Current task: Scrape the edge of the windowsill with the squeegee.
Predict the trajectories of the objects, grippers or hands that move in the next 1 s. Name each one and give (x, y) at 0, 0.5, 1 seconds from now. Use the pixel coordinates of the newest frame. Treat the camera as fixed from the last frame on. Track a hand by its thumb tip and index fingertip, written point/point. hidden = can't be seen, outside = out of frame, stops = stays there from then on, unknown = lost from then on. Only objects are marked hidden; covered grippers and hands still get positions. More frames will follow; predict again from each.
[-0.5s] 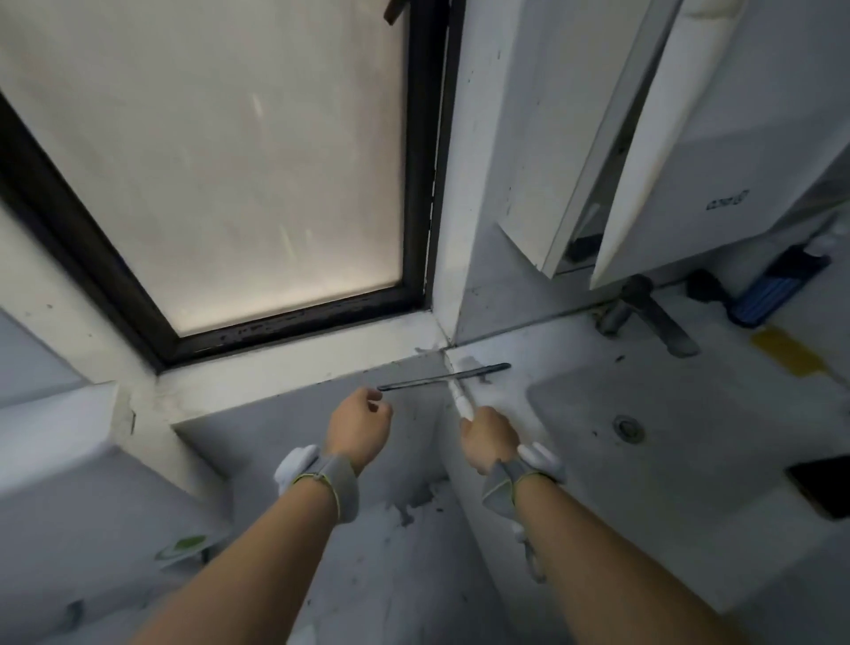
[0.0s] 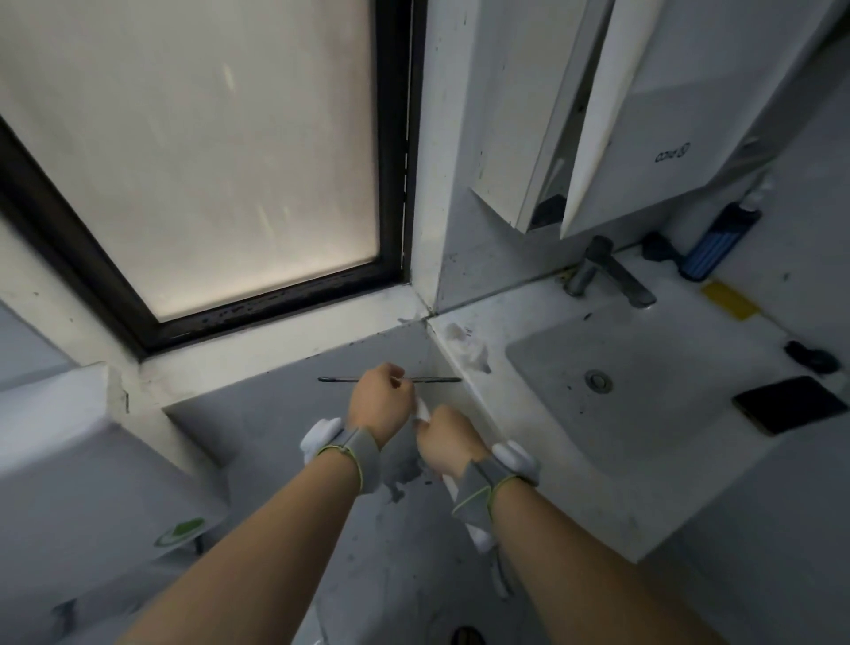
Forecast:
white-handled squeegee: (418, 403) (483, 355) (500, 359)
left hand: (404, 375)/(399, 370) (456, 373)/(449, 367) (480, 375)/(469, 371)
right hand: (420, 414)/(427, 437) (491, 373)/(501, 376) (512, 381)/(519, 379)

